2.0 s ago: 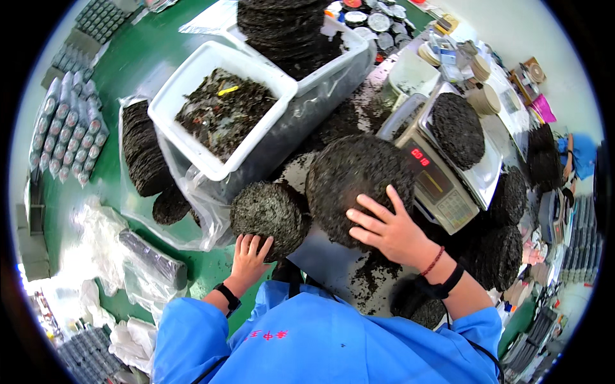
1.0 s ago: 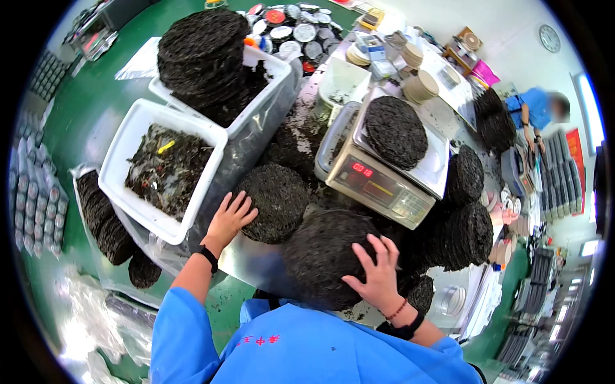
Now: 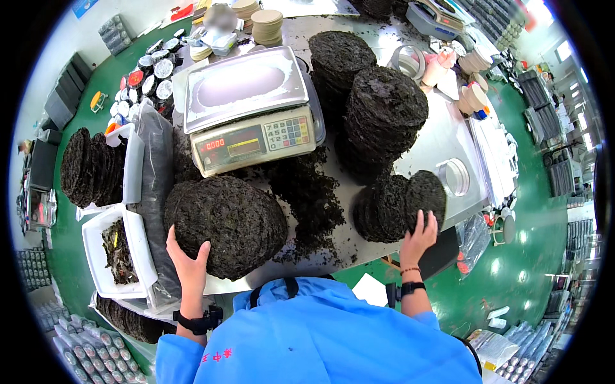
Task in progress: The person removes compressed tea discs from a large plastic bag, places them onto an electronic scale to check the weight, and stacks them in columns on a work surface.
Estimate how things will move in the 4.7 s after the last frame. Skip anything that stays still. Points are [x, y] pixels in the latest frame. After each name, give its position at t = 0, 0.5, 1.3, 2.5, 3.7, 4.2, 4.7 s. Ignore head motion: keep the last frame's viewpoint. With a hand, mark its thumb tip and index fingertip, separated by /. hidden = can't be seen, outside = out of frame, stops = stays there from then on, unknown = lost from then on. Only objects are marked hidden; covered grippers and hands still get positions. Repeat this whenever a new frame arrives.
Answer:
dark compressed tea disc: [425, 202] [400, 200] [400, 200] [400, 200] [400, 200] [400, 200] hidden
dark compressed tea disc: [223, 227] [223, 227] [272, 121] [248, 70] [248, 70] [270, 108] [408, 199]
dark compressed tea disc: hidden hidden hidden hidden [179, 166] [186, 87] [215, 94]
left hand: [203, 245]/[172, 226] [189, 241]/[177, 223] [196, 248]/[174, 232] [205, 253]/[183, 228] [141, 209]/[162, 180] [193, 119]/[169, 93] [197, 224]/[176, 196]
right hand: [405, 230]/[418, 212] [273, 262]/[257, 229] [274, 202]/[269, 176] [272, 206]/[261, 185] [202, 228]/[179, 190] [285, 139]/[270, 124] [392, 227]/[402, 208]

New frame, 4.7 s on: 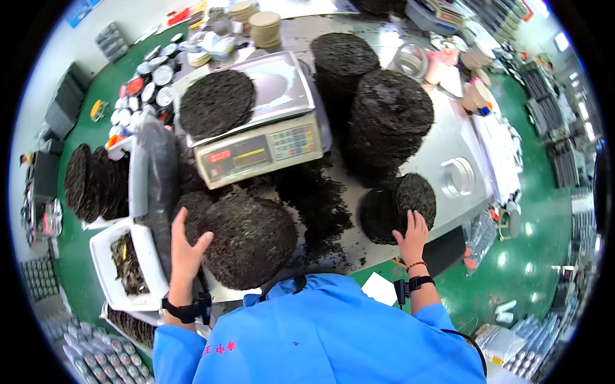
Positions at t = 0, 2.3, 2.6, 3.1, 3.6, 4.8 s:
dark compressed tea disc: [415, 204] [377, 188] [377, 188] hidden hidden hidden
dark compressed tea disc: [217, 103] [217, 103] [252, 146] [418, 200] [389, 222] [389, 222]
dark compressed tea disc: [247, 240] [163, 182] [171, 97] [219, 99] stops
dark compressed tea disc: hidden hidden hidden [245, 239] [245, 239] [240, 202]
left hand: [207, 237]/[184, 210] [122, 201]/[122, 194] [160, 134]/[146, 124] [204, 211]/[193, 187] [235, 259]/[203, 244] [217, 265]/[209, 242]
right hand: [399, 230]/[409, 212] [212, 145]/[202, 116] [282, 167]/[260, 155] [408, 232]/[420, 209] [281, 269]/[264, 239] [313, 177]/[299, 174]

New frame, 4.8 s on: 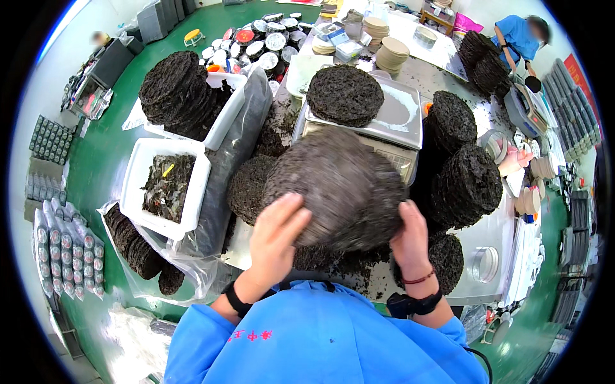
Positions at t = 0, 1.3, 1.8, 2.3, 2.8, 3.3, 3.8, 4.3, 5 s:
dark compressed tea disc: [345, 95] [452, 261] [447, 262] stops
dark compressed tea disc: [334, 190] [349, 106] stops
dark compressed tea disc: hidden [309, 226] [310, 222] [386, 190] [325, 216] [310, 231] [311, 220] [313, 211] [286, 212]
left hand: [289, 233]/[304, 209] [281, 210]/[263, 177] [287, 233]/[271, 209] [290, 266]/[305, 238] [285, 254]/[298, 240] [250, 237]/[246, 215] [276, 208]/[266, 175] [316, 195]/[313, 188] [184, 184]/[180, 169]
right hand: [407, 202]/[396, 194] [429, 280]/[449, 270] [311, 271]/[308, 233] [412, 214]/[408, 201] [353, 255]/[342, 240] [328, 261]/[314, 255] [341, 218]/[337, 187] [328, 216]/[328, 194] [303, 207]/[303, 186]

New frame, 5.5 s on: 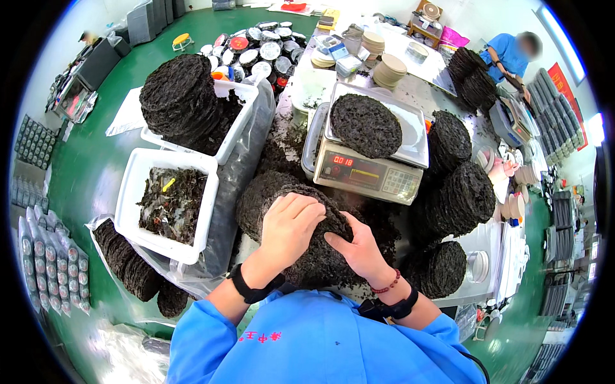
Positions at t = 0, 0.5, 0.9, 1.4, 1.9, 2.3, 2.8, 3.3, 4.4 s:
dark compressed tea disc: [366, 126] [366, 126] [381, 143] [476, 272] [448, 272] stops
dark compressed tea disc: [312, 230] [287, 208] [263, 107] [376, 118] stops
dark compressed tea disc: hidden hidden [332, 241] [332, 241] [332, 241] [337, 235] [411, 212] [420, 208] [271, 199]
dark compressed tea disc: hidden hidden hidden hidden hidden hidden [330, 240] [342, 232] [269, 200]
left hand: [317, 216]/[320, 212] [207, 199]/[202, 183] [253, 127]/[243, 113] [335, 191]/[342, 174] [299, 259]/[277, 230] [319, 260]/[307, 233] [306, 280]/[327, 251] [310, 258]/[328, 243] [228, 202]/[231, 194]
right hand: [327, 234]/[325, 215] [319, 191]/[315, 173] [385, 168]/[380, 151] [454, 294]/[470, 279] [347, 281]/[355, 250] [346, 273]/[348, 240] [433, 231]/[430, 220] [441, 226]/[439, 214] [364, 246]/[358, 228]

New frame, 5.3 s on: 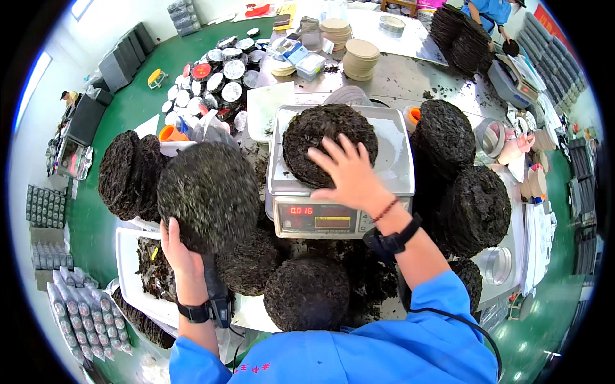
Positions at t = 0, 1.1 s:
dark compressed tea disc: [330, 144] [462, 305]
dark compressed tea disc: [209, 197] [336, 144]
dark compressed tea disc: [209, 199] [336, 147]
left hand: [174, 219]/[168, 210] [283, 298]/[256, 277]
right hand: [319, 188]/[317, 145] [417, 312]/[438, 294]

